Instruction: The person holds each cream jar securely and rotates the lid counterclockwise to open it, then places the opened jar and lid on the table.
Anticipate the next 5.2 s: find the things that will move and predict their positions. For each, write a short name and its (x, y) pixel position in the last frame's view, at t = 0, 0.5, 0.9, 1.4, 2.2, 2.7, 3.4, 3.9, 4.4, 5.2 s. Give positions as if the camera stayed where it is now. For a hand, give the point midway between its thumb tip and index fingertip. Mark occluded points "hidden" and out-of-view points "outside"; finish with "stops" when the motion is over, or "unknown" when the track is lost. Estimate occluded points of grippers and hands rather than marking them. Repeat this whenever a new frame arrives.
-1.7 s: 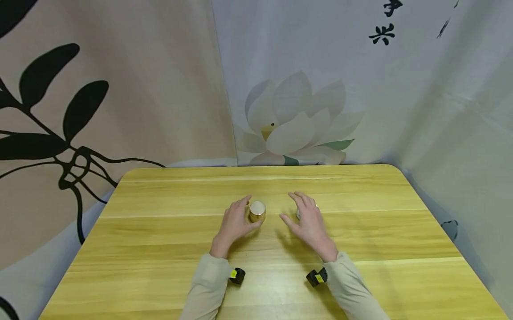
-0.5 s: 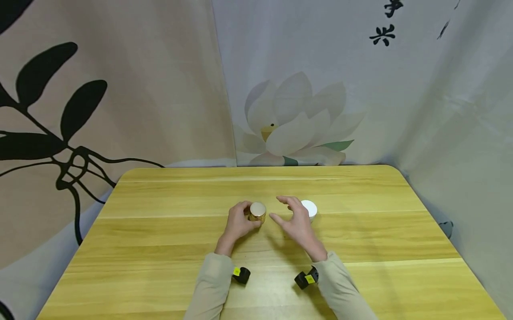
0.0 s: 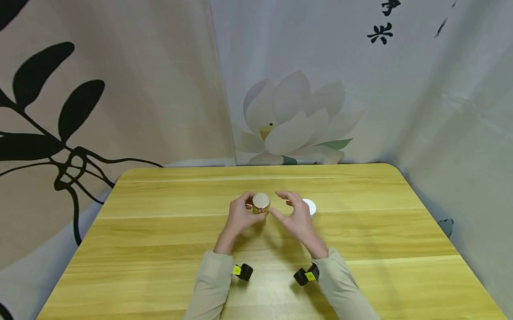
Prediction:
gold cream jar: (261, 208) (266, 201) (269, 199) (272, 198) (273, 204) stops
gold jar lid: (261, 202) (267, 194) (270, 192) (273, 190) (274, 196) stops
left hand: (259, 206) (263, 201) (265, 199) (269, 198) (270, 203) stops
right hand: (267, 202) (268, 195) (267, 192) (267, 191) (267, 196) stops

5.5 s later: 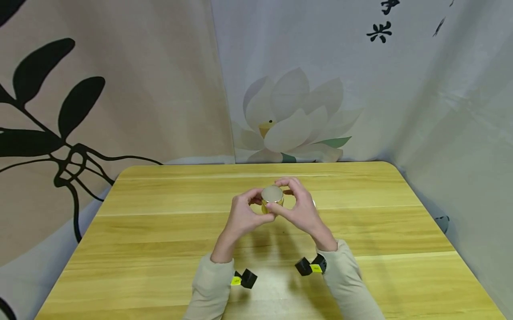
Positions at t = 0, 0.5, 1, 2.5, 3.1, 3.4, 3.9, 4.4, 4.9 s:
gold cream jar: (272, 204) (271, 204) (272, 204) (265, 202) (256, 202) stops
gold jar lid: (273, 195) (272, 195) (273, 195) (283, 191) (299, 201) (308, 208) (316, 219) (321, 230) (324, 241)
left hand: (269, 203) (269, 204) (269, 204) (263, 204) (254, 204) stops
right hand: (266, 195) (267, 196) (266, 196) (277, 191) (294, 202) (302, 208) (309, 219) (310, 228) (312, 240)

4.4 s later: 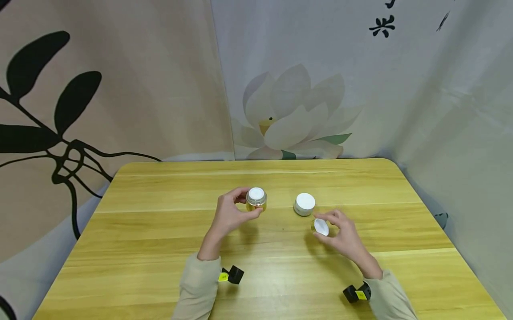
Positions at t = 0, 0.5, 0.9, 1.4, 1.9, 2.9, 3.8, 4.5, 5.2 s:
gold cream jar: (256, 199) (256, 199) (255, 200) (253, 200) (242, 205) (234, 213) stops
gold jar lid: (321, 228) (323, 238) stops
left hand: (254, 201) (253, 201) (252, 201) (250, 202) (241, 206) (232, 213) (231, 214) (231, 214) (257, 198)
right hand: (310, 225) (312, 238) (314, 241) stops

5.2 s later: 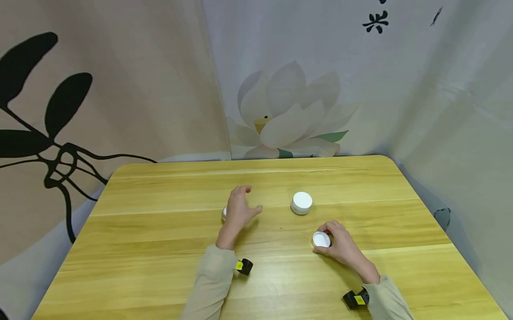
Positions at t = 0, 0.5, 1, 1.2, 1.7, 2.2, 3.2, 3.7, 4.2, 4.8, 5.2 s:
pale gray cream jar: (301, 208) (301, 208) (301, 207) (301, 207) (300, 206) (292, 201) (285, 193) (284, 191) (284, 191) (281, 193) (280, 194)
white jar lid: (302, 200) (302, 200) (303, 200) (303, 200) (302, 199) (293, 194) (287, 184) (285, 182) (285, 181) (283, 183) (281, 183)
left hand: (253, 198) (282, 198) (295, 204) (296, 204) (295, 203) (288, 198) (281, 190) (281, 187) (280, 187) (278, 189) (276, 191)
right hand: (311, 242) (311, 241) (311, 241) (311, 241) (311, 241) (311, 241) (309, 223) (298, 191) (280, 182) (276, 184) (275, 186)

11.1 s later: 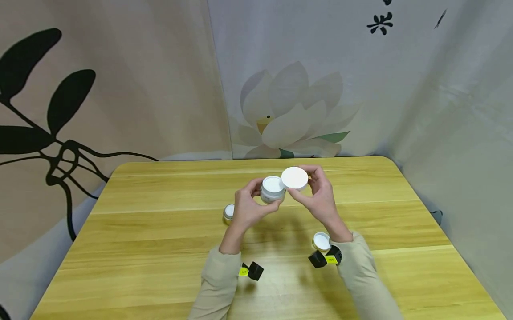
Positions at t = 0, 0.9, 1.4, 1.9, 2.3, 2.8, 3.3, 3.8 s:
white jar lid: (294, 179) (305, 187) (305, 194) (305, 203) (305, 208) (305, 211) stops
right hand: (290, 180) (300, 187) (297, 192) (295, 201) (296, 206) (296, 209) stops

